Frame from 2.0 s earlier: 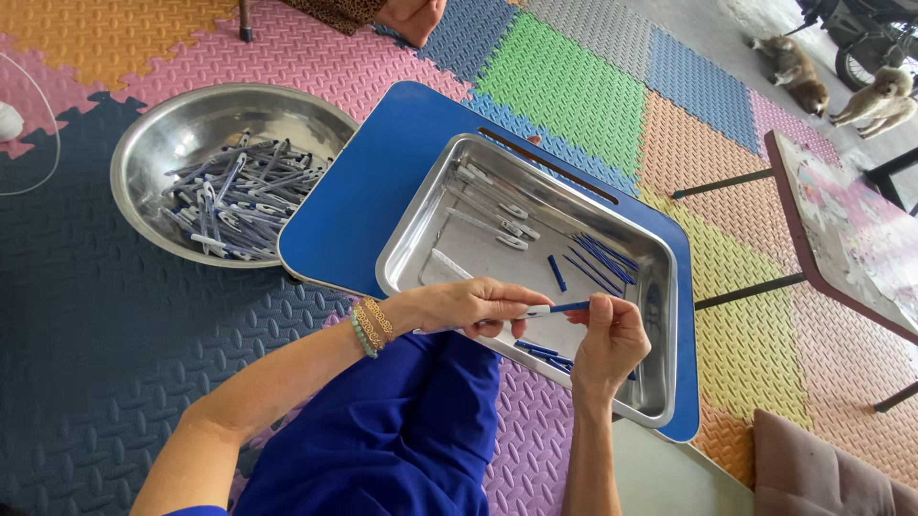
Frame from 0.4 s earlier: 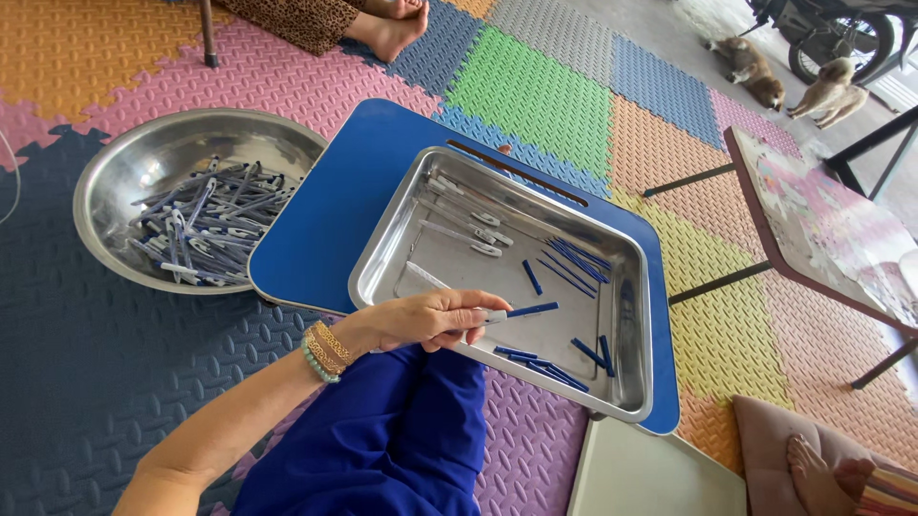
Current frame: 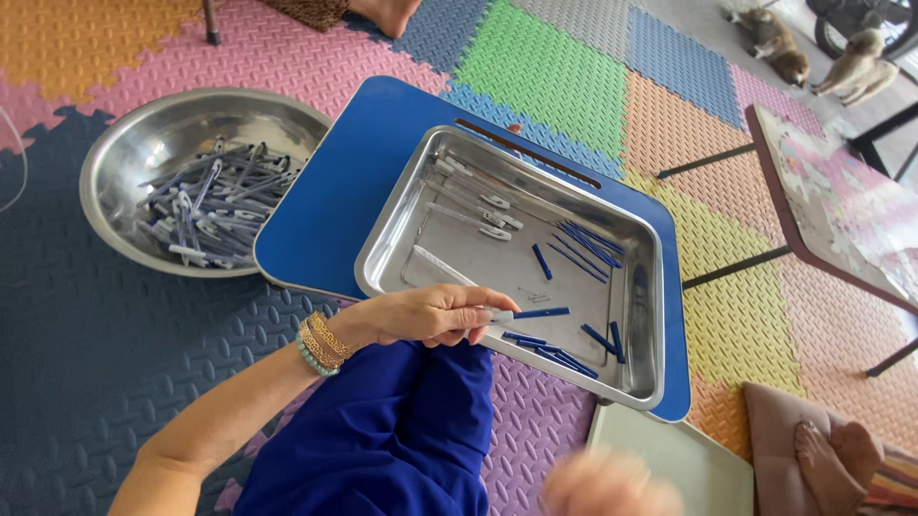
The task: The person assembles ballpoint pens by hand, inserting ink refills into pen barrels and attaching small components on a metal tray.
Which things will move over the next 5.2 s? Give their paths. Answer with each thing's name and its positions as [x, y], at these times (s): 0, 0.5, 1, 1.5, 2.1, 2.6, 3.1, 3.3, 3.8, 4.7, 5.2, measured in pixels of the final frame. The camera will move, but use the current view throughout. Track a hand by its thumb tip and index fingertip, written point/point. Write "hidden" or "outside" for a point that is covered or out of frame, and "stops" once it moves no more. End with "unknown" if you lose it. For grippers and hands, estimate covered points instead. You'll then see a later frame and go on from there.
clear pen barrel with white clip: [493, 315] [495, 333] [496, 337] [491, 346] [494, 343] [495, 344] [496, 352] [496, 350] [495, 354] [492, 344] [503, 347]
blue pen plunger tube: [541, 312] [552, 338] [542, 343] [552, 346] [550, 347] [557, 348] [545, 353] [541, 354] [537, 356] [537, 345] [540, 349]
left hand: [486, 312]/[515, 307] [489, 332]/[518, 331] [489, 336]/[517, 336] [490, 360]/[522, 341] [498, 362]/[523, 338] [498, 362]/[523, 342] [494, 360]/[532, 344] [496, 366]/[533, 344] [495, 366]/[535, 349] [491, 361]/[529, 336] [505, 368]/[530, 349]
right hand: [608, 438]/[626, 403] [590, 337]/[587, 326] [573, 339]/[568, 338] [568, 345]/[572, 331] [565, 336]/[574, 337] [593, 342]/[602, 338] [576, 348]/[586, 345] [562, 352]/[573, 346] [551, 352]/[558, 342] [529, 348]/[546, 335] [548, 347]/[539, 343]

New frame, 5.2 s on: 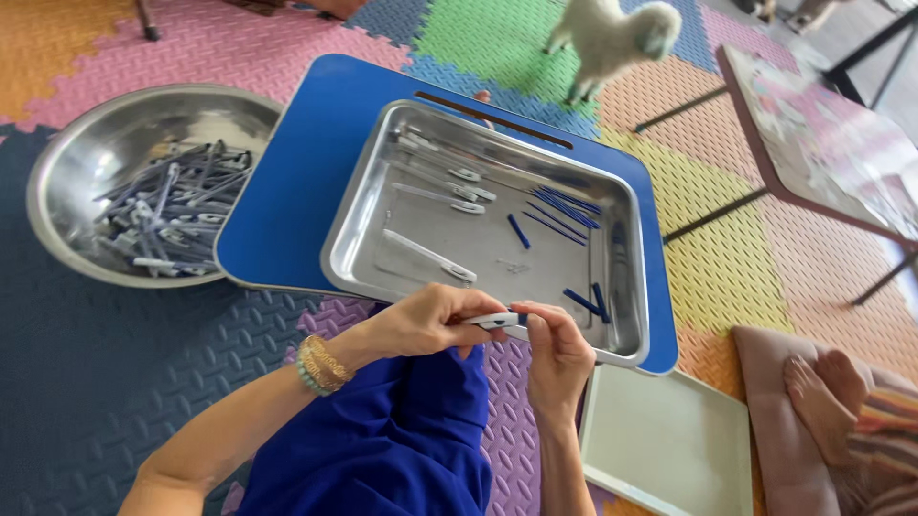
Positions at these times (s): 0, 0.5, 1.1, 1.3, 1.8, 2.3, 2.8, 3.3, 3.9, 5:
blue pen plunger tube: [522, 318] [518, 320] [514, 323] [513, 324] [503, 324] [503, 323] [503, 321] [511, 315] [554, 316] [535, 327]
left hand: [489, 342]/[512, 320] [496, 334]/[517, 313] [478, 344]/[501, 327] [475, 342]/[496, 328] [464, 345]/[487, 328] [470, 344]/[490, 316] [469, 347]/[489, 316] [472, 344]/[496, 319] [468, 337]/[493, 312] [474, 348]/[503, 329]
right hand: [530, 315]/[520, 313] [522, 322]/[516, 319] [524, 311]/[519, 311] [518, 314]/[515, 320] [511, 317]/[507, 315] [507, 317]/[501, 318] [507, 322]/[507, 314] [512, 323]/[513, 315] [587, 307]/[572, 316] [559, 321]/[555, 320]

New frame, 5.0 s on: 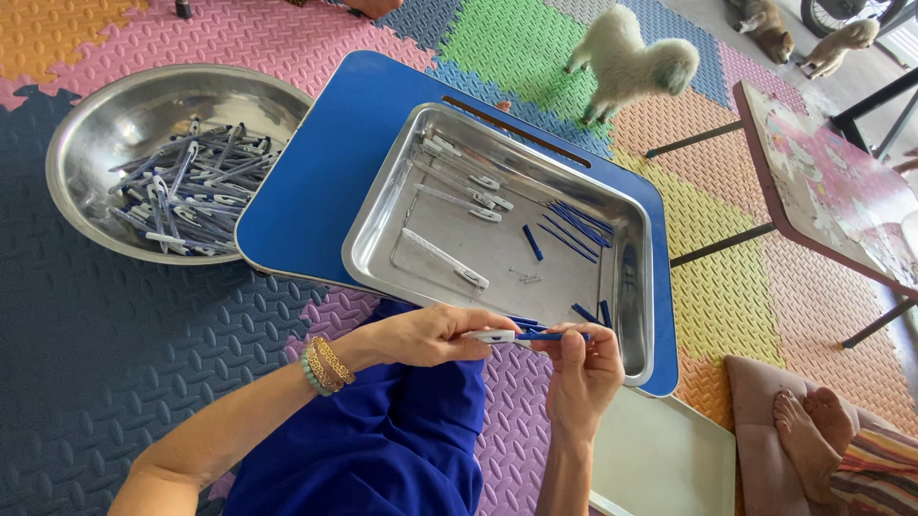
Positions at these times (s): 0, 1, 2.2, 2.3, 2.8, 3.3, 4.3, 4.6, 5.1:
clear pen barrel with white clip: [485, 335] [484, 348] [464, 334] [466, 329] [467, 299] [398, 227] [430, 235] [436, 249] [461, 195]
blue pen plunger tube: [549, 337] [558, 346] [524, 339] [520, 337] [523, 300] [455, 221] [487, 236] [494, 261] [493, 190]
blue ink refill: hidden hidden hidden hidden hidden [576, 242] [570, 232] [567, 224] [491, 173]
left hand: [488, 352]/[517, 337] [488, 360]/[516, 349] [486, 344]/[498, 335] [488, 342]/[498, 333] [485, 306]/[491, 293] [423, 231]/[436, 226] [464, 238]/[471, 237] [473, 258]/[475, 259] [490, 203]/[497, 187]
right hand: [574, 333]/[569, 332] [578, 338]/[579, 335] [541, 330]/[542, 336] [536, 329]/[537, 336] [551, 297]/[548, 280] [582, 255]/[593, 238] [580, 257]/[583, 258] [575, 244]/[578, 243] [503, 202]/[507, 198]

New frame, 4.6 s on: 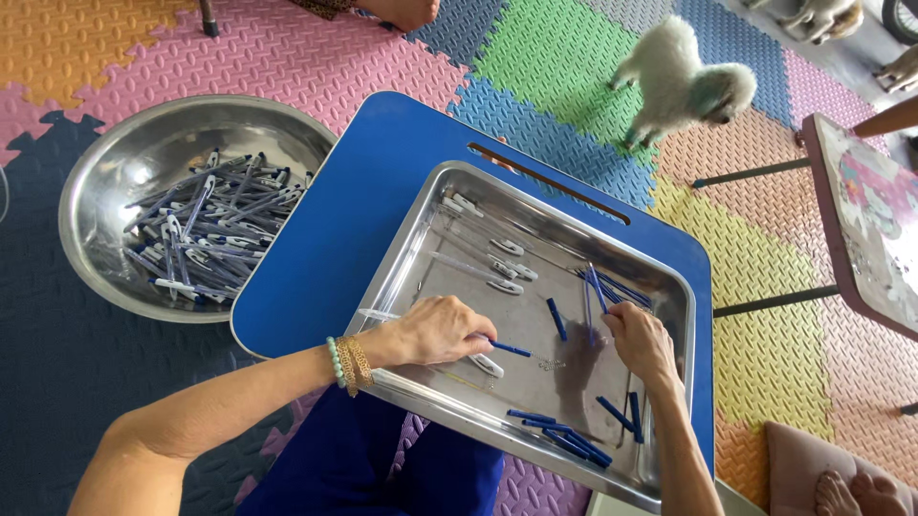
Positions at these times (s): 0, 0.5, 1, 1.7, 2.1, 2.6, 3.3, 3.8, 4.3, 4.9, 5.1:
clear pen barrel with white clip: [448, 330] [477, 279] [471, 303] [465, 331] [499, 333] [499, 417] [492, 448] [509, 450] [507, 447] [374, 337] [397, 365]
blue pen plunger tube: [511, 348] [514, 277] [521, 301] [529, 329] [562, 341] [584, 440] [567, 462] [581, 464] [499, 395] [403, 312] [425, 347]
blue ink refill: [598, 290] [513, 257] [482, 252] outside hidden hidden hidden hidden hidden hidden hidden
left hand: [487, 345]/[490, 341] [509, 295]/[519, 272] [496, 274]/[503, 273] outside [463, 318]/[482, 273] [487, 430]/[512, 413] [480, 469]/[507, 445] [493, 468]/[520, 444] [489, 474]/[518, 441] [362, 356]/[379, 357] [382, 391]/[400, 385]
right hand: [606, 316]/[609, 312] [525, 292]/[529, 285] [507, 304]/[504, 293] [536, 330]/[530, 322] [567, 345]/[565, 338] [590, 441]/[588, 430] [554, 463]/[557, 446] [567, 461]/[595, 456] [573, 492]/[581, 461] [581, 475]/[581, 458] [561, 471]/[564, 448]

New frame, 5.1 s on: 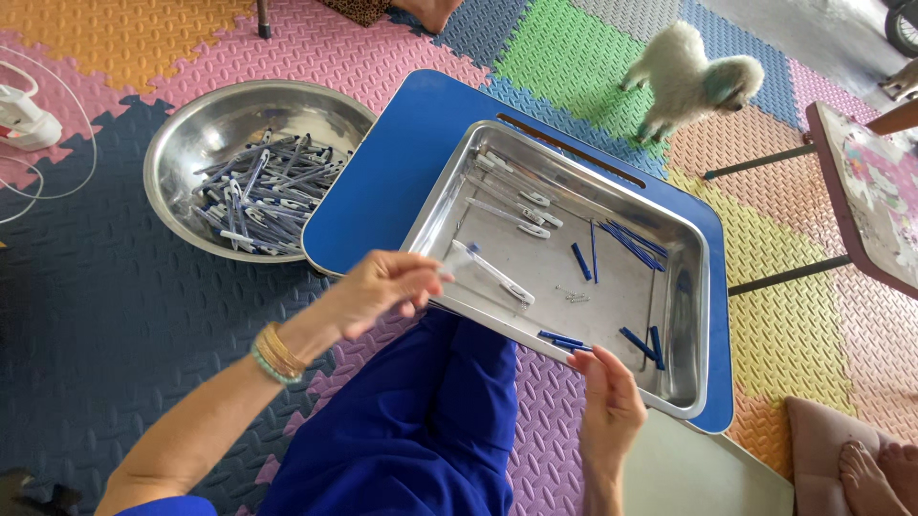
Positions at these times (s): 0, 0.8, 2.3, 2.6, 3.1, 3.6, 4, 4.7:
clear pen barrel with white clip: [448, 264] [508, 352] hidden hidden hidden hidden hidden hidden
thin blue ink refill: [594, 252] [594, 252] [597, 313] [594, 313] [594, 314] [584, 312] stops
clear pen barrel with white clip: [495, 274] [495, 274] [495, 274] [495, 274] [495, 274] [495, 274] [512, 274] [542, 276]
left hand: [436, 282]/[449, 285] [497, 348]/[503, 372] [550, 282]/[549, 282] [547, 279]/[545, 277] [546, 282]/[545, 280] [554, 289]/[560, 287] [509, 277]/[509, 273] [535, 278]/[549, 278]
right hand: [590, 362]/[591, 344] [536, 368]/[539, 340] [628, 337]/[618, 328] [626, 338]/[618, 330] [627, 337]/[617, 331] [610, 337]/[604, 332] [596, 330]/[595, 321] [614, 328]/[609, 321]

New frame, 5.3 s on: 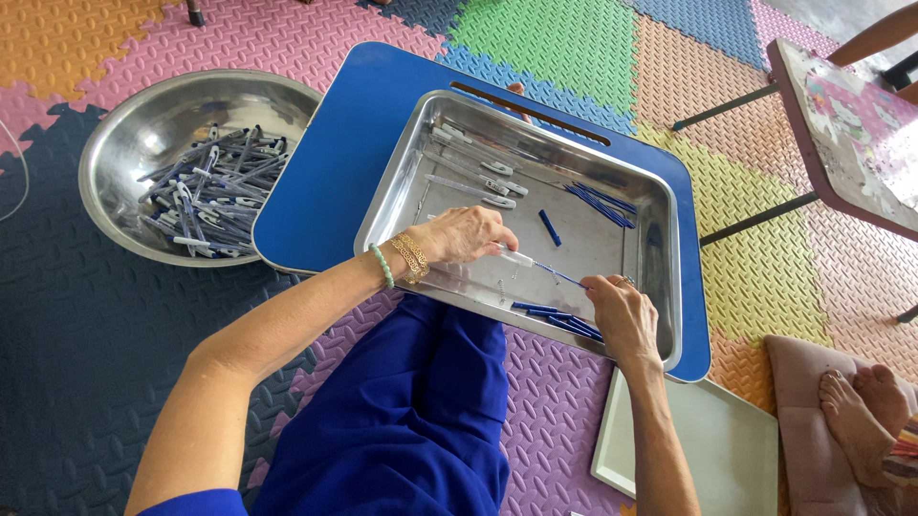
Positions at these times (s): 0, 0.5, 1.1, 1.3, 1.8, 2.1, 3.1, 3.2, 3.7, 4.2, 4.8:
thin blue ink refill: [561, 275] [561, 267] [562, 261] [554, 258] [554, 245] [549, 251] [556, 189] [554, 185] [551, 180] [542, 173] [541, 225]
clear pen barrel with white clip: [498, 249] [491, 252] [492, 254] [488, 251] [483, 245] [484, 247] [468, 245] [470, 243] [473, 245] [466, 237] [505, 238]
left hand: [499, 251]/[511, 250] [494, 252]/[506, 249] [502, 260]/[520, 251] [501, 257]/[519, 249] [488, 252]/[508, 242] [488, 254]/[508, 243] [519, 215]/[522, 213] [519, 212]/[520, 209] [521, 215]/[522, 207] [511, 210]/[506, 202] [525, 253]/[537, 231]
right hand: [591, 290]/[582, 286] [602, 280]/[588, 273] [595, 271]/[584, 261] [591, 267]/[578, 262] [595, 242]/[586, 247] [587, 249]/[577, 258] [534, 236]/[577, 206] [503, 249]/[528, 221] [507, 237]/[510, 239] [541, 247]/[552, 243] [580, 205]/[566, 198]

